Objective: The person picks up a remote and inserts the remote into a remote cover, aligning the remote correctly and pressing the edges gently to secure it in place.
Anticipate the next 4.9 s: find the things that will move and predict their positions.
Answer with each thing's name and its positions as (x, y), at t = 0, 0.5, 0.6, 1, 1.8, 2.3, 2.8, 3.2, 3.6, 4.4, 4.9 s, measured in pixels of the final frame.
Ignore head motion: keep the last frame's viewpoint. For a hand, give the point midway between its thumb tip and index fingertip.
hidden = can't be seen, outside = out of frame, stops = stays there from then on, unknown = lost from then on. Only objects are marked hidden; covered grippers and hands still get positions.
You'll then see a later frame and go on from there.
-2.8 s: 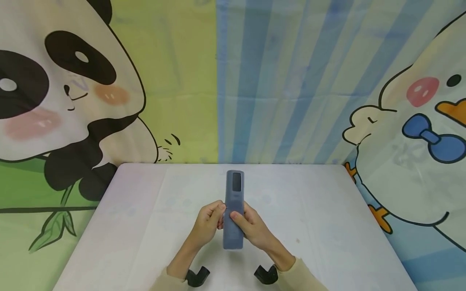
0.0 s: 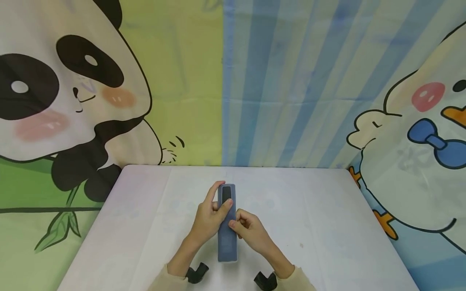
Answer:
remote in translucent cover: (227, 222) (232, 217) (234, 216) (237, 219) (233, 218) (232, 226) (228, 226) (228, 221) (229, 215) (228, 215) (228, 231)
left hand: (226, 193) (224, 195) (225, 209) (225, 221) (221, 209) (218, 210) (212, 200) (219, 205) (225, 208) (230, 205) (232, 219)
right hand: (229, 226) (227, 225) (231, 225) (231, 223) (226, 225) (226, 233) (223, 236) (222, 227) (229, 220) (236, 223) (239, 212)

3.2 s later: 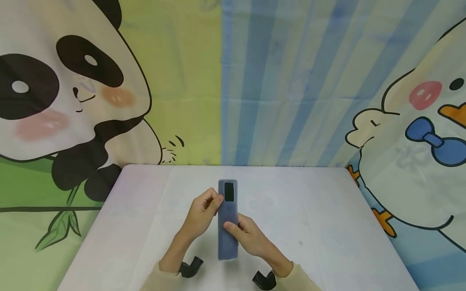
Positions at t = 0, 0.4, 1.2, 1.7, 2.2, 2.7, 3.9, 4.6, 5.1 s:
remote in translucent cover: (228, 219) (229, 213) (228, 214) (228, 229) (230, 234) (231, 235) (230, 231) stops
left hand: (219, 204) (224, 206) (230, 204) (232, 217) (238, 217) (239, 222) (235, 222) (233, 233) (233, 232)
right hand: (222, 225) (229, 219) (236, 221) (239, 210) (245, 211) (249, 208) (241, 201) (236, 210) (238, 203)

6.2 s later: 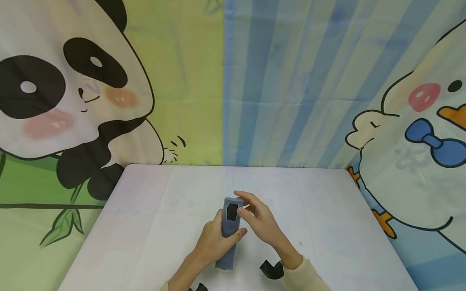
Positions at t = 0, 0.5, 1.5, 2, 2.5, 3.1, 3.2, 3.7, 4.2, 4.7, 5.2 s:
remote in translucent cover: (229, 234) (233, 234) (232, 233) (235, 225) (238, 212) (234, 219) (234, 220) (238, 214) (242, 206) (240, 210) (239, 212)
left hand: (237, 224) (237, 226) (226, 219) (226, 211) (224, 226) (228, 217) (229, 217) (233, 214) (237, 205) (233, 206) (232, 208)
right hand: (233, 204) (238, 209) (234, 219) (237, 228) (239, 217) (236, 217) (236, 218) (243, 207) (246, 201) (242, 204) (242, 207)

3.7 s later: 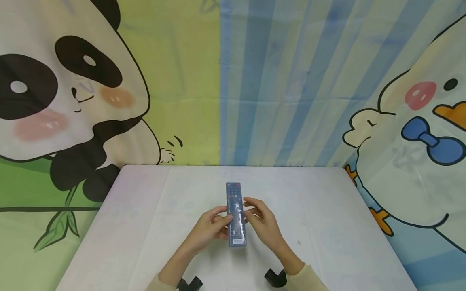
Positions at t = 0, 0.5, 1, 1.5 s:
remote in translucent cover: (236, 214) (240, 206) (238, 210) (237, 212)
left hand: (231, 215) (235, 205) (231, 206) (230, 209)

